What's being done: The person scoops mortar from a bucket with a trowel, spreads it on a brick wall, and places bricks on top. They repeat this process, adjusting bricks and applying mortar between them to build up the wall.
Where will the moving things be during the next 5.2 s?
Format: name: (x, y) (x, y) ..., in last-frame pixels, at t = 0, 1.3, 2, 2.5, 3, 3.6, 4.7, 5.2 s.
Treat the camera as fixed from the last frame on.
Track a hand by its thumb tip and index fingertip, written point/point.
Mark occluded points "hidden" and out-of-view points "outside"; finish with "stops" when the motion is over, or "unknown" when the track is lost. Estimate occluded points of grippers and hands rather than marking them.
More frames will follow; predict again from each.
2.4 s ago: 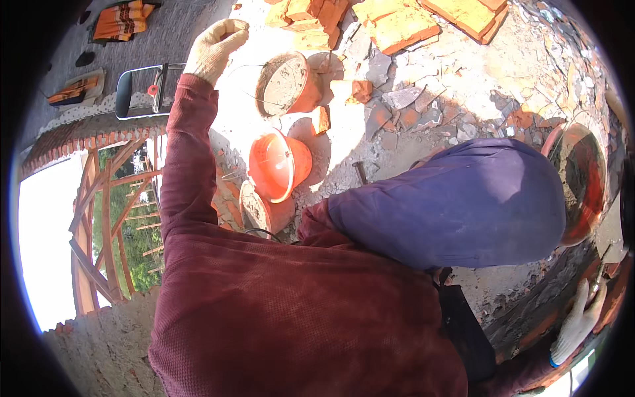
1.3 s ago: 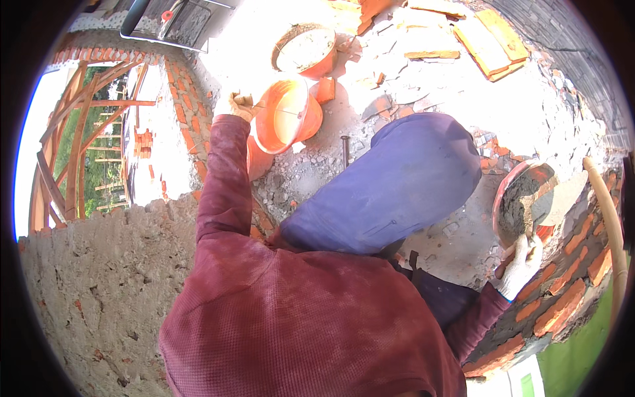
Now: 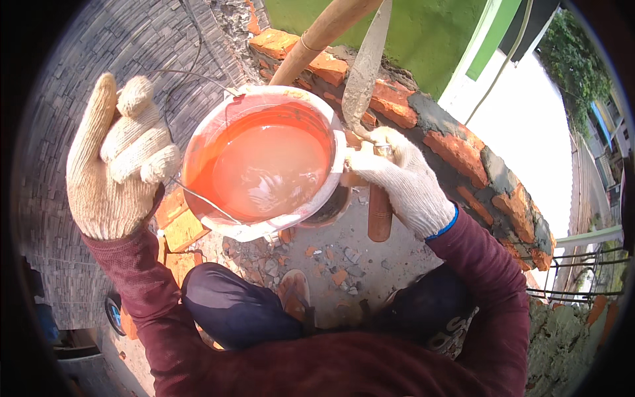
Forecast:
steel trowel with wooden handle: (361, 99) (470, 155) (466, 150) (462, 150) (430, 158) (357, 182) (329, 162) (361, 180)
orange water bucket with wire handle: (264, 164) (377, 184) (378, 184) (366, 183) (268, 162) (216, 154) (212, 166) (212, 166)
mortar-stained orange bucket: (327, 206) (327, 206) (327, 206) (327, 206) (327, 206) (327, 206) (311, 185) (344, 191)
left hand: (106, 86)/(124, 104) (385, 62)/(389, 86) (396, 68)/(394, 89) (380, 59)/(380, 77) unknown
right hand: (354, 161)/(354, 147) (454, 185)/(455, 174) (458, 183)/(457, 171) (454, 178)/(452, 171) (453, 201)/(439, 194) (400, 226)/(397, 204) (363, 185)/(360, 167) (383, 205)/(384, 194)

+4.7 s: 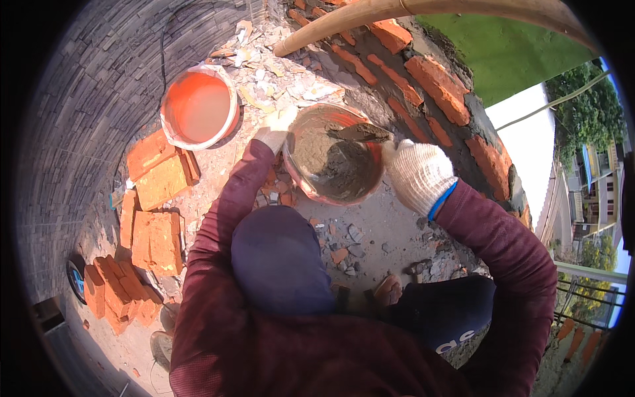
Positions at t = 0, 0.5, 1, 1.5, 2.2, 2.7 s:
steel trowel with wooden handle: (363, 133) (378, 157) (374, 149) (366, 189) (371, 169) (356, 180)
mortar-stained orange bucket: (334, 155) (364, 168) (350, 163) (345, 162) (345, 164) (346, 167)
left hand: (302, 131)/(296, 125) (328, 142)/(331, 135) (313, 142)/(314, 138) (305, 141)/(307, 136) (308, 131)/(309, 126) (309, 136)/(310, 131)
right hand: (398, 169)/(398, 148) (397, 189)/(397, 178) (402, 196)/(403, 172) (386, 225)/(385, 213) (401, 200)/(399, 180) (388, 208)/(386, 195)

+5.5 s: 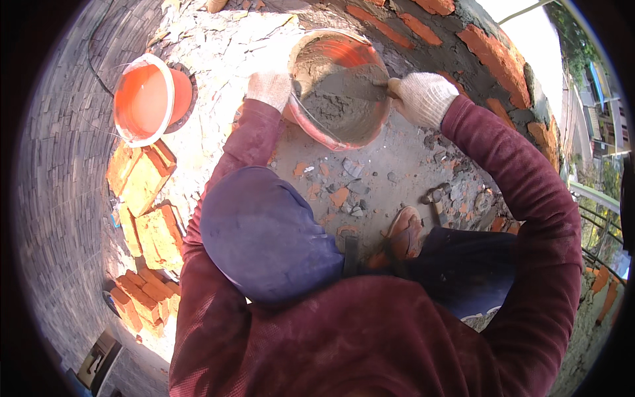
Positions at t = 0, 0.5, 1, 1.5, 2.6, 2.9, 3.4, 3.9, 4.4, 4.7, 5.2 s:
steel trowel with wooden handle: (359, 84) (337, 106) (326, 41) (352, 72) outside hidden hidden hidden outside outside outside
mortar-stained orange bucket: hidden (326, 97) (291, 71) (325, 91) (304, 91) (311, 89) (301, 82) (305, 81) (308, 78) (304, 79) (315, 75)
right hand: (397, 103)/(399, 94) (394, 133)/(385, 112) (383, 70)/(381, 55) (390, 93)/(391, 91) (463, 15)/(463, 11) outside outside outside outside outside outside

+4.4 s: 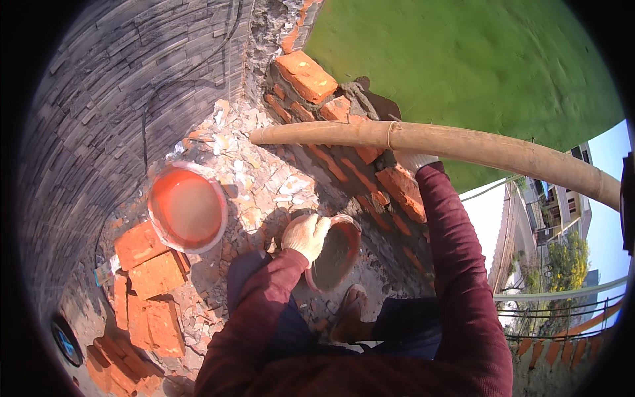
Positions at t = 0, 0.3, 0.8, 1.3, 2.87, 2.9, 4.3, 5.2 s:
steel trowel with wooden handle: (382, 107) (371, 102) (373, 95) (367, 88) (391, 140) (396, 140) (425, 148) (435, 171)
mortar-stained orange bucket: (331, 253) (329, 254) (336, 251) (330, 252) (318, 251) (320, 251) (313, 233) (317, 232)
left hand: (327, 220)/(323, 225) (323, 220)/(318, 225) (332, 223)/(325, 225) (317, 223)/(316, 224) (289, 220)/(289, 222) (290, 221)/(290, 222) (271, 206)/(281, 208) (294, 209)/(296, 202)
right hand: (397, 137)/(398, 127) (387, 127)/(392, 123) (377, 127)/(385, 119) (370, 126)/(379, 117) (394, 168)/(397, 161) (396, 166)/(398, 160) (430, 178)/(434, 170) (445, 205)/(449, 195)

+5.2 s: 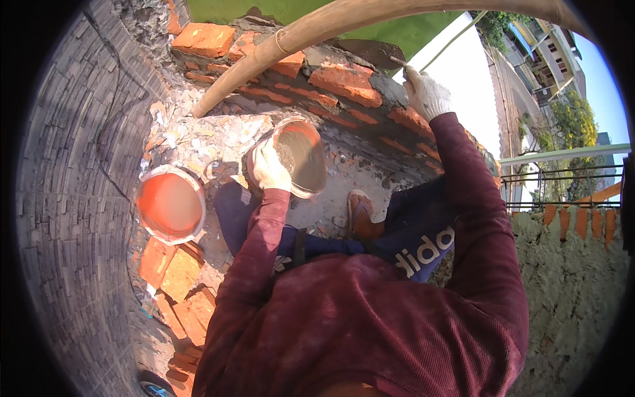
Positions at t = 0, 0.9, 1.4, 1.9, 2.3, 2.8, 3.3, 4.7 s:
steel trowel with wooden handle: (377, 54) (337, 131) (303, 165) (316, 184) (305, 189) (292, 159) outside (222, 7)
mortar-stained orange bucket: (295, 159) (299, 155) (298, 166) (307, 173) (306, 170) (280, 171) (300, 167) (295, 168)
left hand: (263, 150)/(264, 143) (261, 135)/(258, 129) (255, 138)/(257, 134) (260, 156)/(270, 152) (253, 163)/(271, 151) (234, 174)/(254, 154) (250, 170)/(267, 159) (258, 158)/(272, 149)
right hand: (404, 82)/(404, 70) (380, 149)/(378, 135) (337, 173)/(333, 165) (340, 187)/(335, 184) (336, 203)/(330, 198) (358, 179)/(345, 172) (264, 4)/(272, 5) (244, 11)/(254, 6)

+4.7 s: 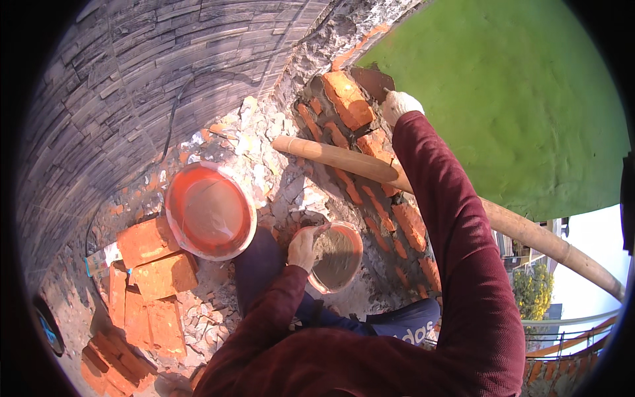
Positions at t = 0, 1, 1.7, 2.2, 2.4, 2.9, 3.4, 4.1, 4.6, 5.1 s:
steel trowel with wooden handle: (374, 82) (376, 71) (385, 78) (389, 90) (386, 108) (408, 115) (436, 177) (333, 254) (344, 242) (333, 263)
mortar-stained orange bucket: (332, 257) (327, 255) (332, 255) (334, 256) (336, 257) (331, 256) (327, 253) (305, 243) (307, 244) (322, 252)
left hand: (308, 229)/(318, 227) (301, 229)/(312, 227) (305, 227)/(317, 226) (307, 226)/(320, 225) (310, 227)/(320, 227) (307, 226)/(314, 226) (301, 217)/(313, 219) (285, 213)/(281, 208) (278, 216)/(278, 212) (301, 225)/(302, 220)
right hand: (387, 104)/(392, 105) (389, 97)/(394, 97) (397, 104)/(404, 106) (400, 114)/(406, 115) (400, 123)/(403, 124) (425, 135)/(431, 135) (462, 224)/(466, 213) (348, 278)/(350, 265) (349, 279)/(353, 268) (349, 289)/(351, 278)

